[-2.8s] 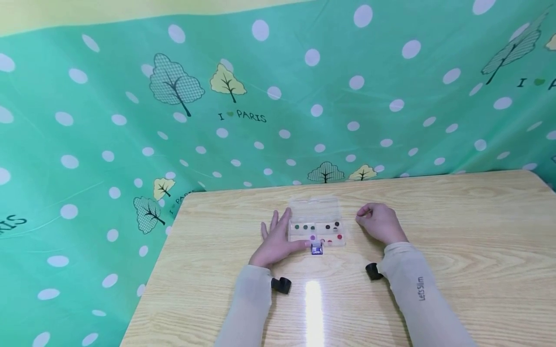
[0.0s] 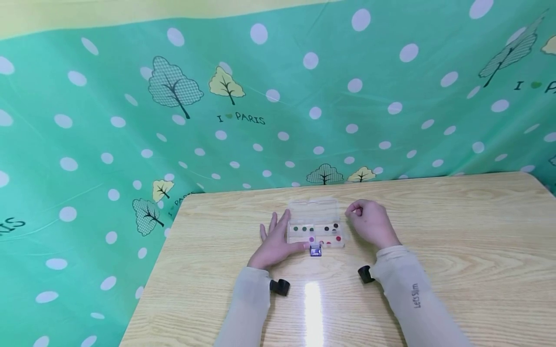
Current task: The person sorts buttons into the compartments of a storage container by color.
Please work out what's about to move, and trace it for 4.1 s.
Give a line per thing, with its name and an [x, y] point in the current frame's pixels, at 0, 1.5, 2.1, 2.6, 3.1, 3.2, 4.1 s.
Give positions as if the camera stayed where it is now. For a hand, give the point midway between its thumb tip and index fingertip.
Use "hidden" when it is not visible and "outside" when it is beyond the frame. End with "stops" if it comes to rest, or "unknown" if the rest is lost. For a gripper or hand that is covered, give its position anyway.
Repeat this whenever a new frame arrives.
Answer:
small purple button: [348, 214] [317, 224] [310, 226] [303, 229] [298, 230] [297, 231] hidden
right hand: [346, 214] [314, 225] [305, 228] [299, 231] [294, 234] stops

